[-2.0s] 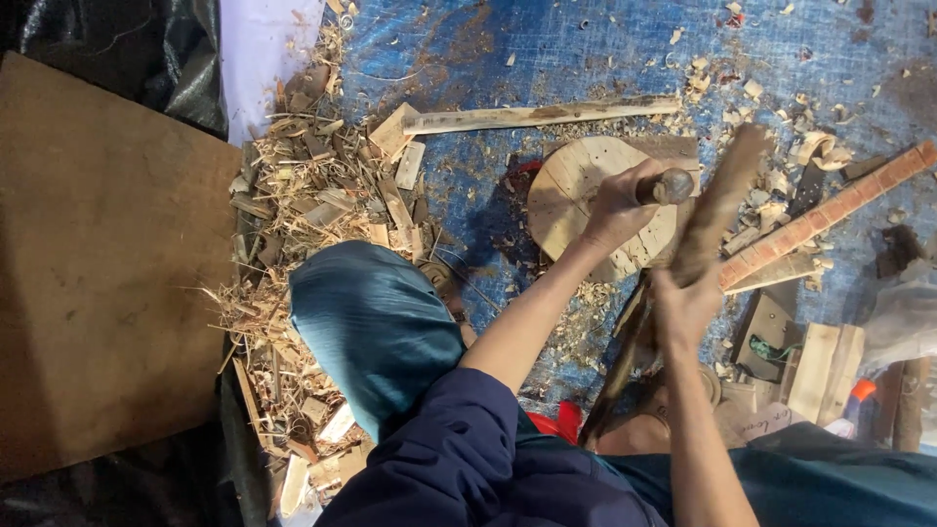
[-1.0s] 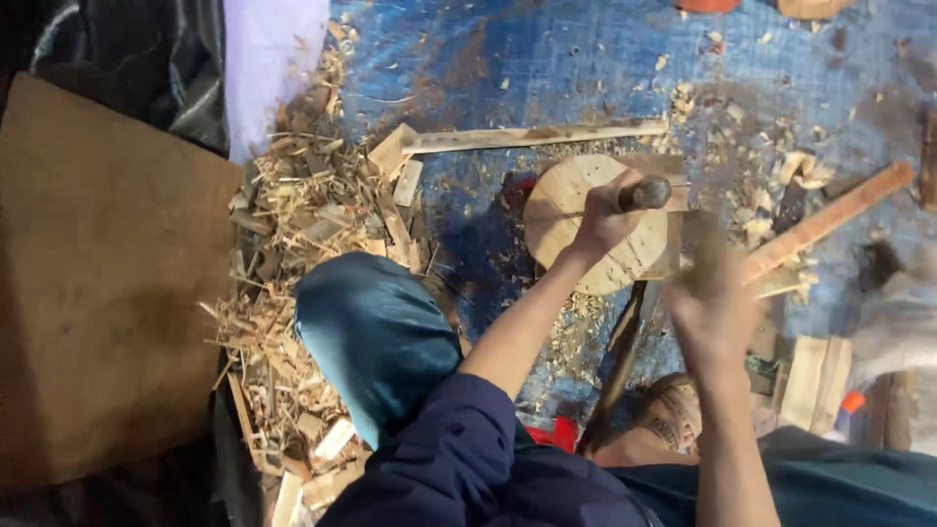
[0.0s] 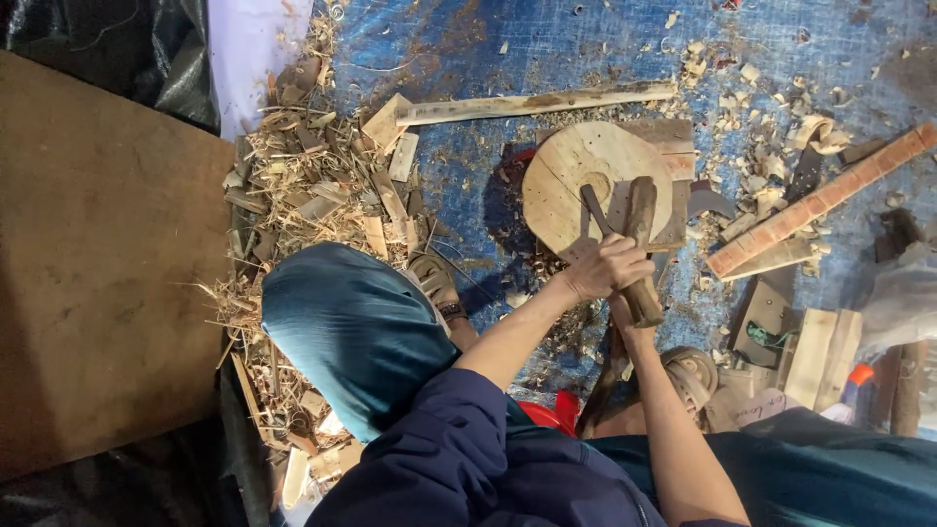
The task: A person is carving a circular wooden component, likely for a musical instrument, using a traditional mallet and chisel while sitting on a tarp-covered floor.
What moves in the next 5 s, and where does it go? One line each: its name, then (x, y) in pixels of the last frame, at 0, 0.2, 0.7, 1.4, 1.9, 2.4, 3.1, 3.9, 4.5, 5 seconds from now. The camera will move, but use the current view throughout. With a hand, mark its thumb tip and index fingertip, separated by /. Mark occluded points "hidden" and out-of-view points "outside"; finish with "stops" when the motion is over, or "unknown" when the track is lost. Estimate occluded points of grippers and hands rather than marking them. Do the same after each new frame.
chisel with wooden handle: (621, 255) (627, 250) (648, 224) (638, 214) (629, 214) (631, 228) (568, 168) (516, 207) (553, 141) (561, 128)
wooden club mallet: (635, 256) (637, 256) (756, 302) (744, 311) (674, 280) (740, 303) (680, 296) (675, 292) (669, 292) (664, 292)
round wooden disc: (596, 193) (596, 193) (596, 193) (596, 193) (582, 180) (580, 181) (582, 183) (603, 198) stops
left hand: (651, 278)/(643, 270) (662, 262)/(660, 255) (670, 233)/(669, 226) (660, 223)/(676, 214) (648, 234)/(660, 215) (648, 247)/(662, 235) (571, 155)/(555, 160) (535, 198)/(524, 197) (574, 105)/(564, 119) (589, 93)/(582, 109)
right hand: (606, 284)/(626, 295) (607, 275)/(619, 297) (662, 300)/(692, 300) (640, 314)/(665, 314) (619, 316)/(627, 308) (659, 307)/(679, 306) (626, 306)/(641, 305) (626, 300)/(635, 303) stops

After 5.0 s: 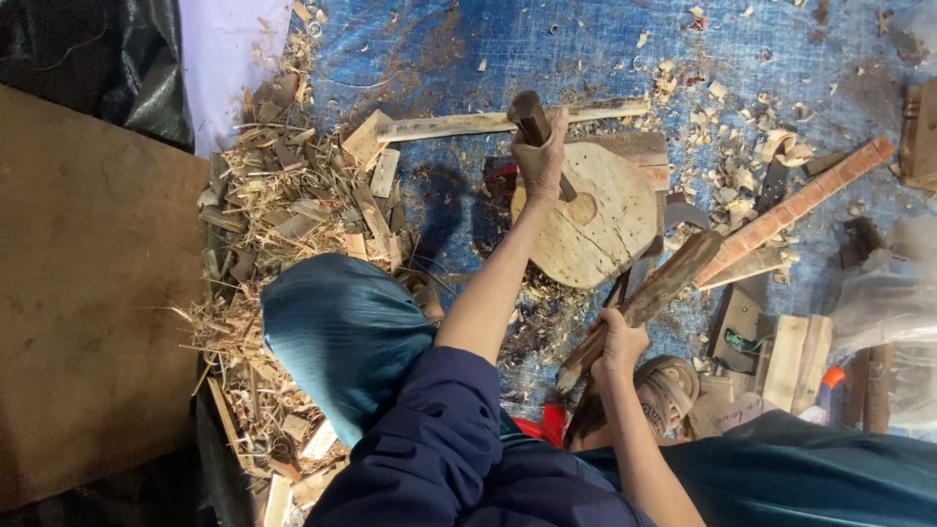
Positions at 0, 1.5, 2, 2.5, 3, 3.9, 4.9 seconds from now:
chisel with wooden handle: (542, 146) (546, 143) (545, 142) (548, 141) (553, 145) (575, 163) (568, 160)
wooden club mallet: (646, 305) (640, 303) (639, 303) (637, 302) (636, 300) (682, 101) (650, 279)
left hand: (568, 113)/(562, 128) (566, 107)/(562, 130) (567, 107)/(562, 128) (570, 108)/(566, 131) (576, 112)/(574, 133) (601, 147)/(594, 160) (594, 141)/(589, 150)
right hand: (603, 312)/(615, 312) (599, 312)/(613, 316) (598, 312)/(612, 317) (597, 312)/(612, 316) (594, 314)/(604, 315) (684, 177)/(708, 149) (600, 308)/(618, 301)

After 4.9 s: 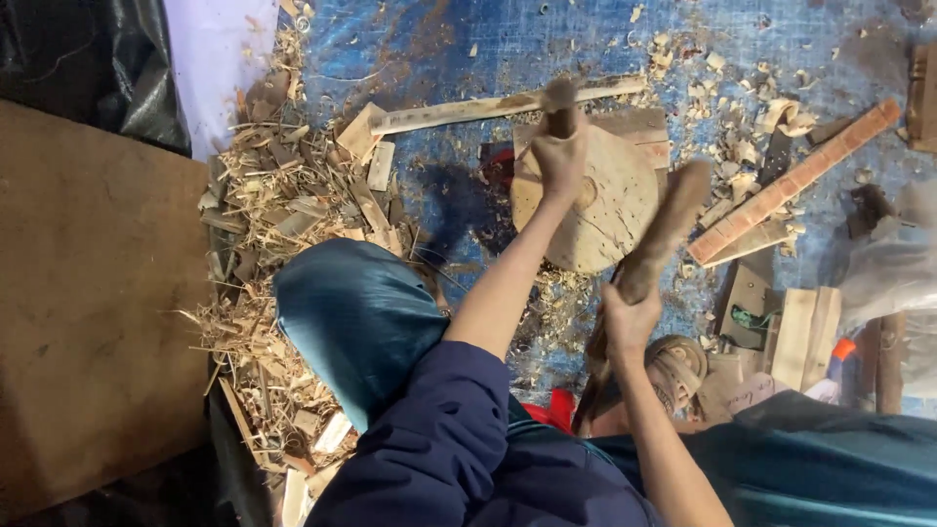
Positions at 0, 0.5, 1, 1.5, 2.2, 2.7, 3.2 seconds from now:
chisel with wooden handle: (562, 138) (499, 179) (541, 125) (553, 122) (593, 142) (595, 157) (581, 145)
wooden club mallet: (650, 255) (647, 271) (647, 268) (641, 266) (648, 124) (647, 137) (719, 179)
left hand: (587, 116)/(583, 127) (481, 144)/(492, 161) (557, 88)/(560, 115) (574, 90)/(569, 114) (621, 133)/(618, 131) (621, 143)/(617, 139) (606, 130)/(598, 136)
right hand: (601, 287)/(619, 279) (610, 293)/(618, 292) (612, 291)/(617, 293) (607, 288)/(622, 290) (664, 203)/(715, 145) (660, 206)/(688, 174) (653, 232)/(690, 209)

